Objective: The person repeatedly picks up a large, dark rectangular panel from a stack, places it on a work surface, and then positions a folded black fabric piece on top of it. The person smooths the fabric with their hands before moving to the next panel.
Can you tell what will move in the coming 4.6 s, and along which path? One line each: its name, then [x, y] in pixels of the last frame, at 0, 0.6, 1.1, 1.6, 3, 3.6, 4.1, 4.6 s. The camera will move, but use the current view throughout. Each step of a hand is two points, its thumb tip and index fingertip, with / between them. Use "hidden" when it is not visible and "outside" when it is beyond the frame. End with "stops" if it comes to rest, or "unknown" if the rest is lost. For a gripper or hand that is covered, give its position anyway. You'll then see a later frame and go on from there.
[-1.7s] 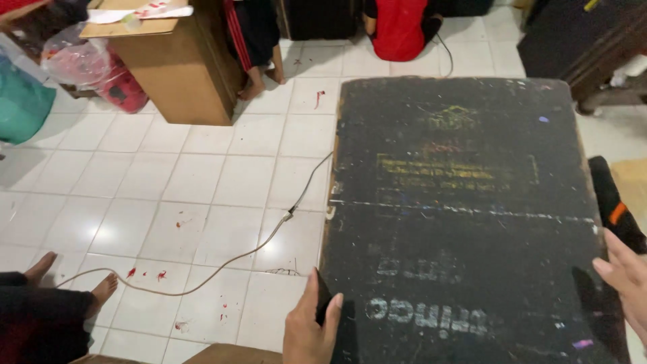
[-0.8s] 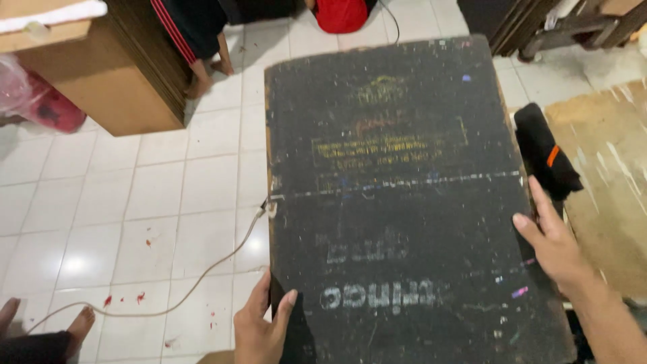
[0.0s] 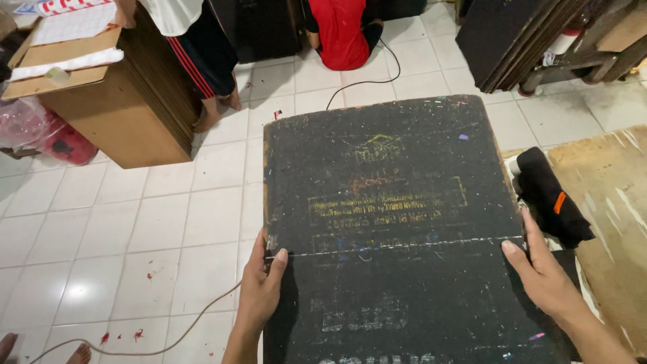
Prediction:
black curved fabric piece: hidden [587, 309] [587, 309] [587, 309] [587, 309] [598, 326] outside hidden
left hand: [284, 251]/[264, 226] [444, 301]/[423, 239] [455, 320]/[407, 258] [459, 313]/[424, 259] [416, 285]/[413, 290] [405, 286]/[403, 290] outside outside
right hand: [510, 244]/[525, 210] [515, 244]/[525, 213] [514, 246]/[523, 215] [525, 246]/[527, 215] [540, 352]/[524, 334] [533, 333]/[538, 333] outside outside

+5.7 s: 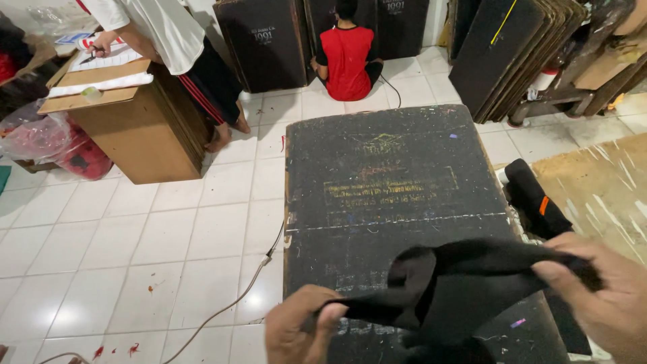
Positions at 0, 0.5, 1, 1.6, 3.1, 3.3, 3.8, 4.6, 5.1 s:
black curved fabric piece: [460, 288] [433, 273] [394, 126] [386, 159] [387, 162] [390, 163] [392, 166] [386, 171] [385, 177]
left hand: [343, 304]/[349, 310] [281, 241]/[284, 241] [283, 100]/[294, 106] [317, 184]/[312, 184] [315, 187]/[306, 175] [316, 200]/[313, 192] [315, 206]/[314, 211] [316, 211]/[314, 218] [317, 218]/[314, 224]
right hand: [543, 268]/[539, 264] [618, 221]/[604, 235] [527, 86]/[512, 88] [477, 167]/[473, 175] [475, 188]/[486, 194] [479, 187]/[488, 194] [481, 200]/[484, 203] [481, 208]/[482, 212] [483, 218]/[483, 220]

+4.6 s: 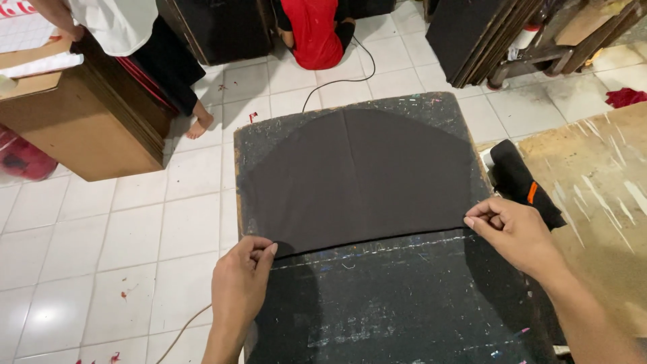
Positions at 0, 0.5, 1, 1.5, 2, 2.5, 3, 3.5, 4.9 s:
left hand: [272, 246]/[272, 252] [274, 255]/[272, 260] [274, 256]/[272, 261] [276, 251]/[266, 255] [350, 230]/[365, 204] [351, 300]/[362, 261] [315, 312]/[284, 260] [352, 291]/[333, 231] [322, 185]/[293, 158]
right hand: [470, 221]/[471, 224] [472, 232]/[473, 233] [478, 231]/[480, 227] [474, 226]/[480, 226] [370, 198]/[350, 175] [395, 283]/[362, 253] [412, 310]/[397, 250] [379, 290]/[380, 233] [353, 155]/[357, 123]

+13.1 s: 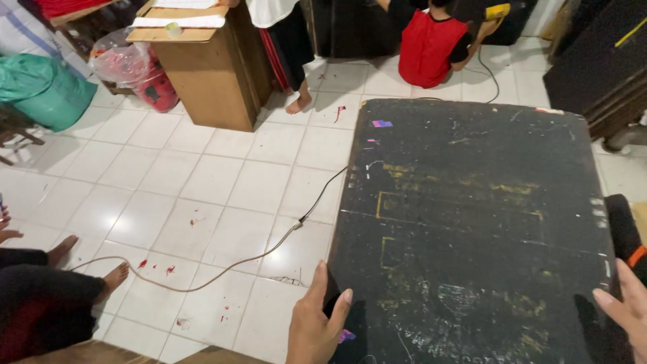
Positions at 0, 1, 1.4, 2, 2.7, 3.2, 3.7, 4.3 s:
dark rectangular panel with faded yellow print and purple sticker: [475, 241] [476, 243] [469, 242] [462, 242] stops
left hand: [348, 291]/[321, 261] [367, 236]/[331, 213] [370, 236]/[330, 217] [489, 246]/[479, 190] [483, 241]/[465, 198] [482, 244]/[463, 204] [477, 255]/[462, 221] [492, 269]/[469, 217]
right hand: [589, 288]/[613, 257] [600, 286]/[618, 259] [593, 285]/[615, 259] [523, 145]/[520, 130] [483, 99]/[489, 104] outside unknown

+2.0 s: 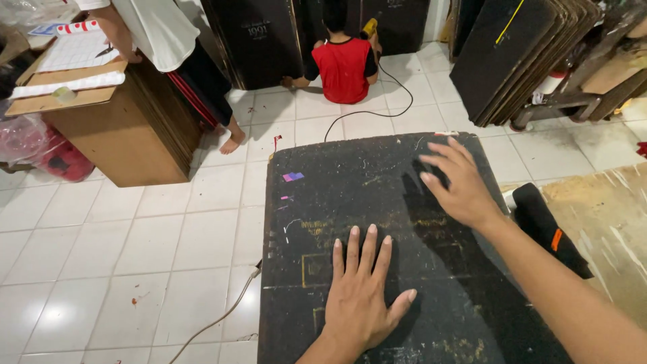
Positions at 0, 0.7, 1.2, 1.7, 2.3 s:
left hand: [416, 291]/[390, 237] [408, 289]/[383, 243] [408, 292]/[383, 249] [409, 300]/[388, 265] [424, 314]/[391, 262]
right hand: [424, 175]/[420, 158] [382, 131]/[389, 134] [604, 195]/[564, 197] unknown

